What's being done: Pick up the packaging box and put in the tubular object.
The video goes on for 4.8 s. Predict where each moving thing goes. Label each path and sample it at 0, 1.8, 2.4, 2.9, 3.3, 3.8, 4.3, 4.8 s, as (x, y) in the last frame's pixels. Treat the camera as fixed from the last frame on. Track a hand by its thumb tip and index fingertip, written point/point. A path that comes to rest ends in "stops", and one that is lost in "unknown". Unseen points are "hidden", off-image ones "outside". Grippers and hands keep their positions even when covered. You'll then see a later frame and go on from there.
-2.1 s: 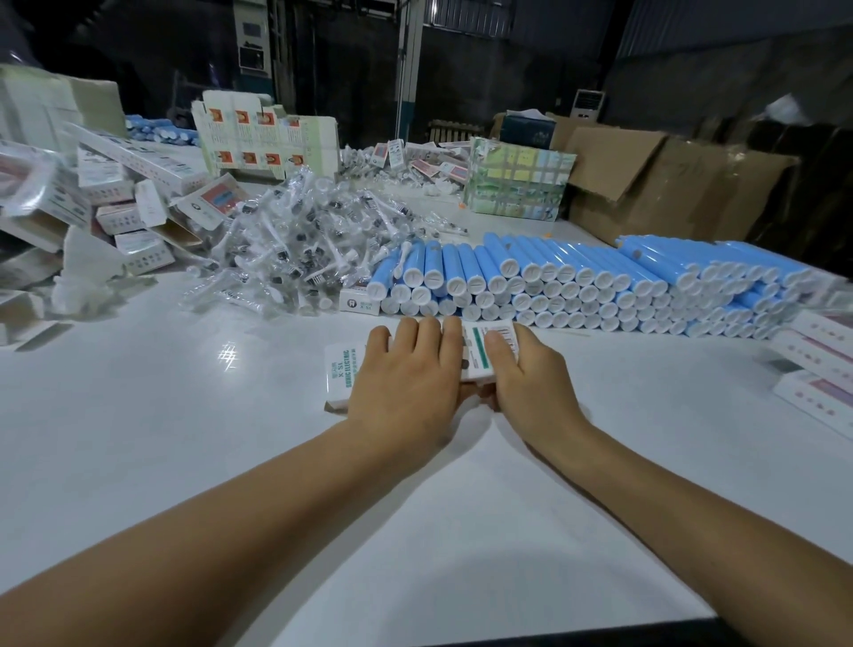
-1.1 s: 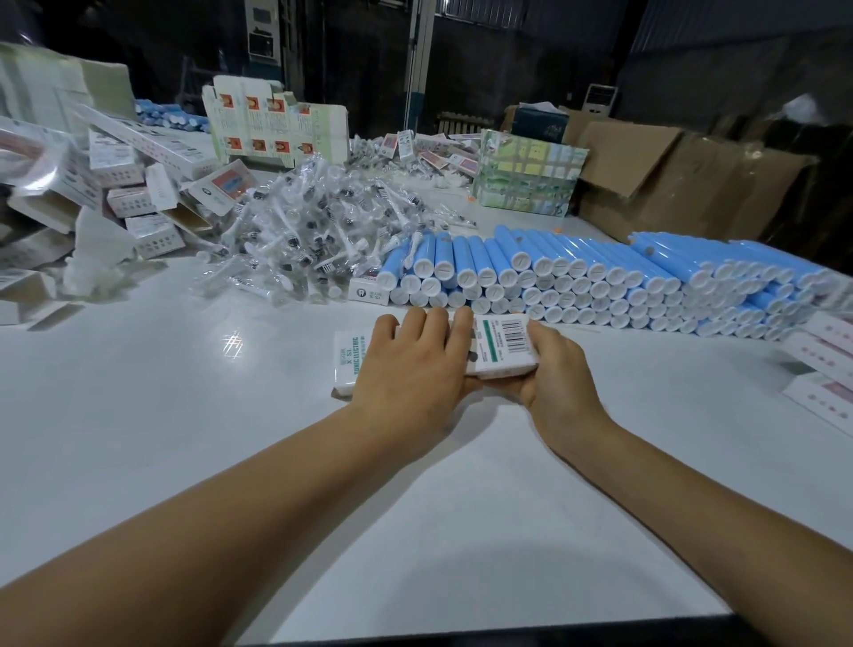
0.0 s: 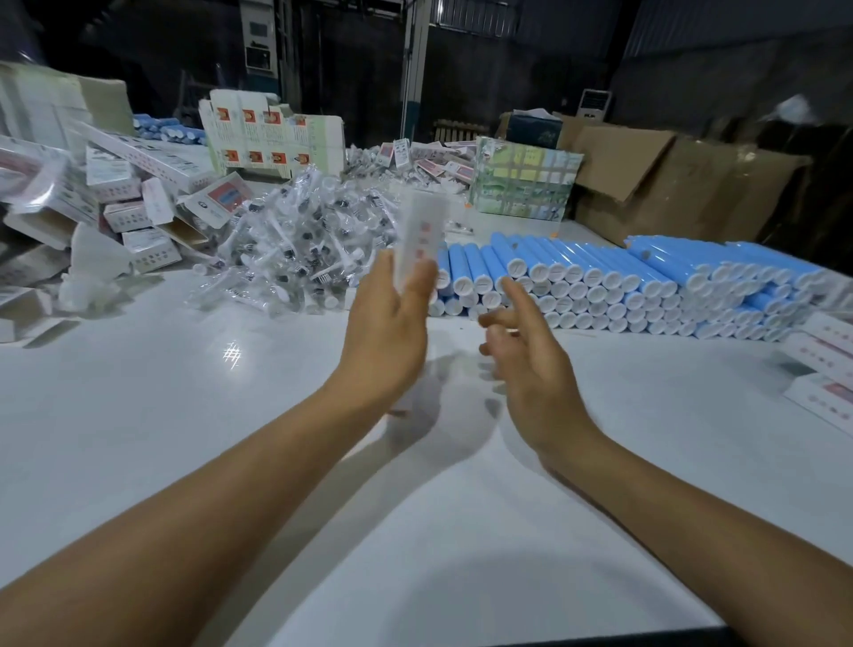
white toothbrush packaging box: (414, 296) outside hidden hidden hidden hidden hidden hidden
white toothbrush packaging box: hidden hidden hidden outside outside (223, 315) (488, 352) (528, 410)
left hand: (427, 248)/(426, 254) (440, 358)/(475, 371) (455, 365)/(471, 368) unknown
right hand: (488, 326)/(501, 275) outside (477, 389)/(462, 395) unknown

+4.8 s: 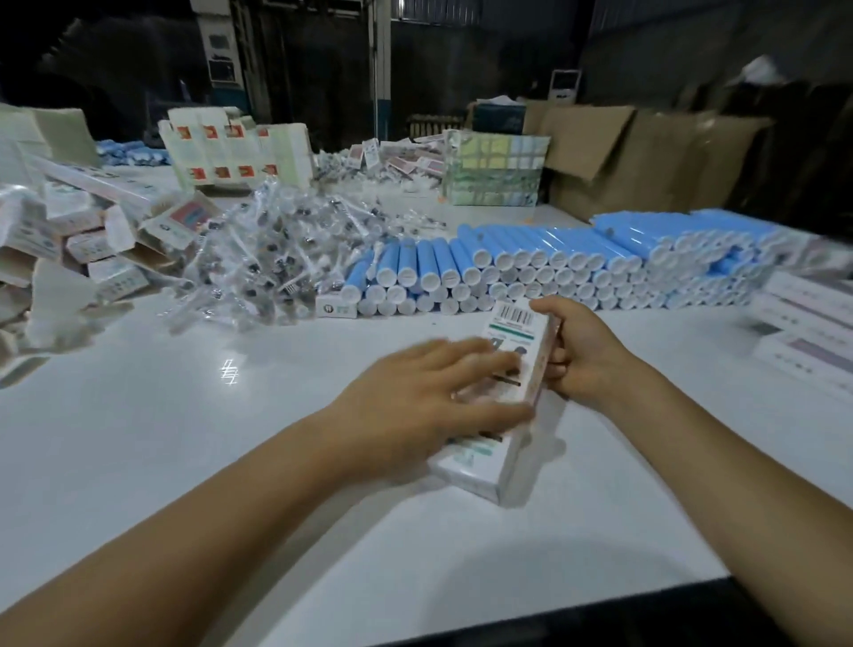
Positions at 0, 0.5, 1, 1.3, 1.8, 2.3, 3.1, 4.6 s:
white toothbrush packaging box: (497, 398) (397, 349) (395, 371) (398, 368) (396, 364) (393, 368) (391, 376) (381, 366)
blue tubular toothbrush handle: hidden hidden hidden hidden (592, 191) (522, 325) hidden hidden
left hand: (464, 424)/(512, 401) (467, 380)/(425, 292) (457, 387)/(413, 345) (471, 374)/(415, 358) (469, 365)/(417, 349) (465, 373)/(420, 329) (448, 372)/(405, 337) (453, 370)/(409, 332)
right hand: (526, 309)/(523, 327) (482, 331)/(465, 339) (539, 256)/(541, 272) (621, 234)/(620, 232) (587, 192)/(623, 148) (532, 310)/(552, 291) (380, 244)/(381, 264) (527, 317)/(537, 317)

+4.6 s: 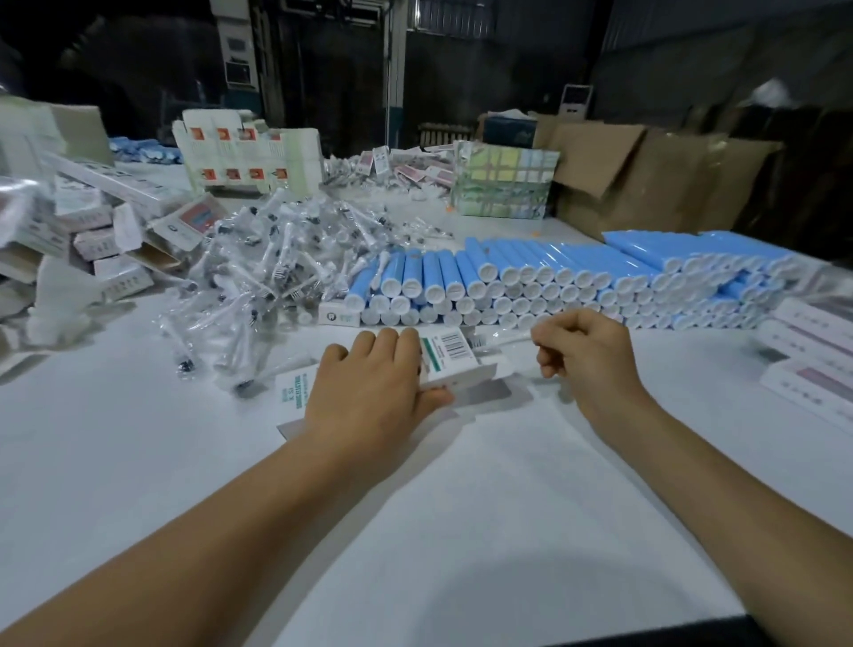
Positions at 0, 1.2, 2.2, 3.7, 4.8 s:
white toothbrush packaging box: (381, 379) (378, 382) (394, 375) (403, 384) (402, 346)
left hand: (454, 386)/(412, 345) (446, 382)/(404, 342) (468, 373)/(416, 316) (474, 391)/(438, 315) (475, 324)/(422, 267)
right hand: (532, 334)/(542, 335) (476, 363)/(484, 320) (526, 309)/(534, 307) (483, 347)/(480, 307) (484, 336)/(485, 293)

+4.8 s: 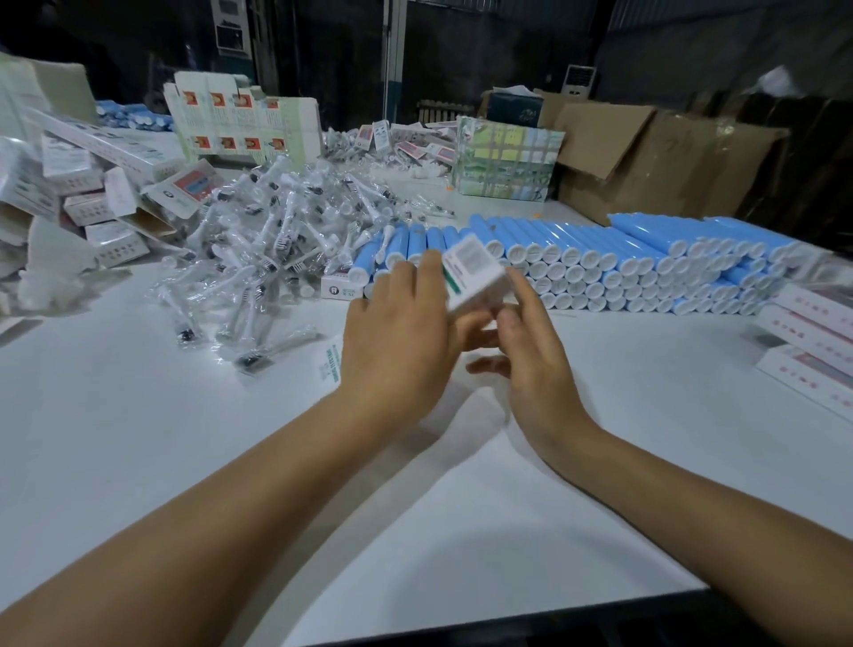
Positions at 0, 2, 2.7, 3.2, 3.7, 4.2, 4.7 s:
white toothbrush packaging box: (413, 317) outside hidden hidden hidden hidden hidden
left hand: (487, 298)/(432, 240) (464, 363)/(476, 349) (485, 373)/(485, 383) unknown
right hand: (496, 310)/(496, 267) outside (480, 382)/(472, 391) unknown

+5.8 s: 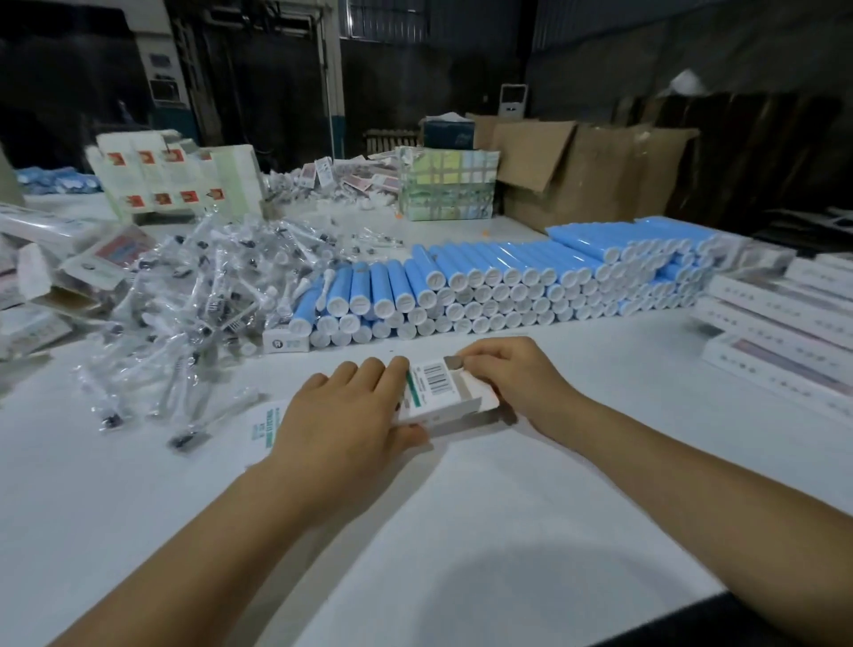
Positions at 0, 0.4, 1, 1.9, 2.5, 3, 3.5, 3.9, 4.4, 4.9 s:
white toothbrush packaging box: (363, 414) (363, 419) (367, 414) (363, 407) (362, 401) (364, 408) (365, 415) (354, 402) (361, 394) (334, 391)
blue tubular toothbrush handle: hidden hidden (569, 240) (511, 328) hidden hidden hidden hidden hidden hidden
plastic-wrapped brush head: (213, 422) (213, 422) (213, 422) (213, 422) (213, 422) (210, 427) (343, 265) (476, 327) hidden hidden
left hand: (434, 421)/(410, 342) (424, 416)/(386, 381) (429, 419)/(390, 385) (436, 402)/(398, 331) (426, 386)/(385, 320) unknown
right hand: (462, 364)/(449, 369) (577, 220)/(575, 224) (573, 248)/(579, 248) (513, 314)/(515, 321) (500, 327)/(481, 325) (187, 434)/(159, 424) (328, 242)/(314, 218) (497, 310)/(505, 306) (478, 314)/(445, 340) (441, 349)/(431, 318)

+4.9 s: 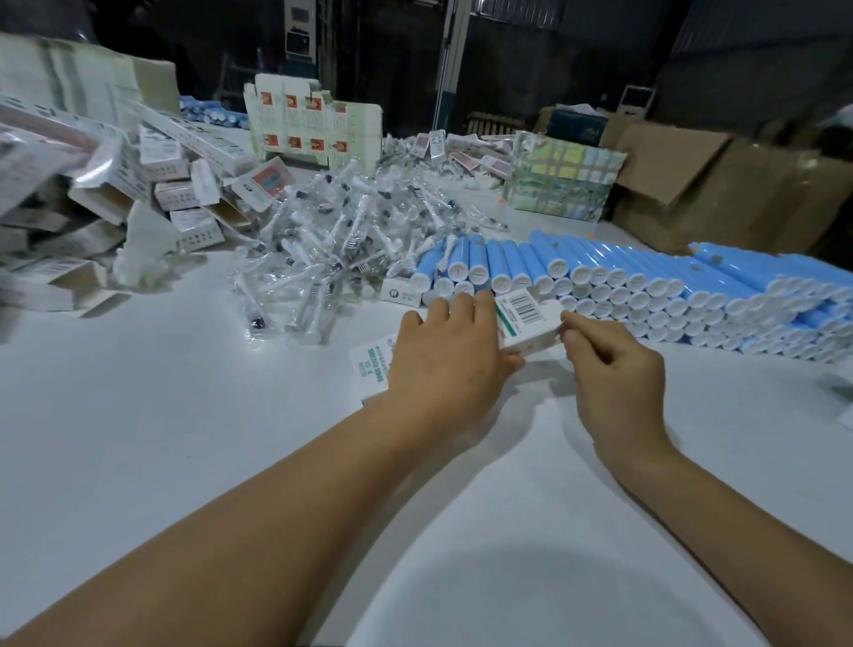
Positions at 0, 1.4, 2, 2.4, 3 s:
white toothbrush packaging box: (453, 347) (479, 365) (470, 372) (477, 361) (488, 373)
left hand: (519, 341)/(479, 276) (547, 372)/(514, 296) (544, 398)/(510, 319) (541, 378)/(513, 298) (552, 387)/(529, 307)
right hand: (567, 333)/(567, 300) (569, 314)/(533, 316) (562, 326)/(531, 355) (570, 329)/(557, 301) (579, 334)/(556, 313)

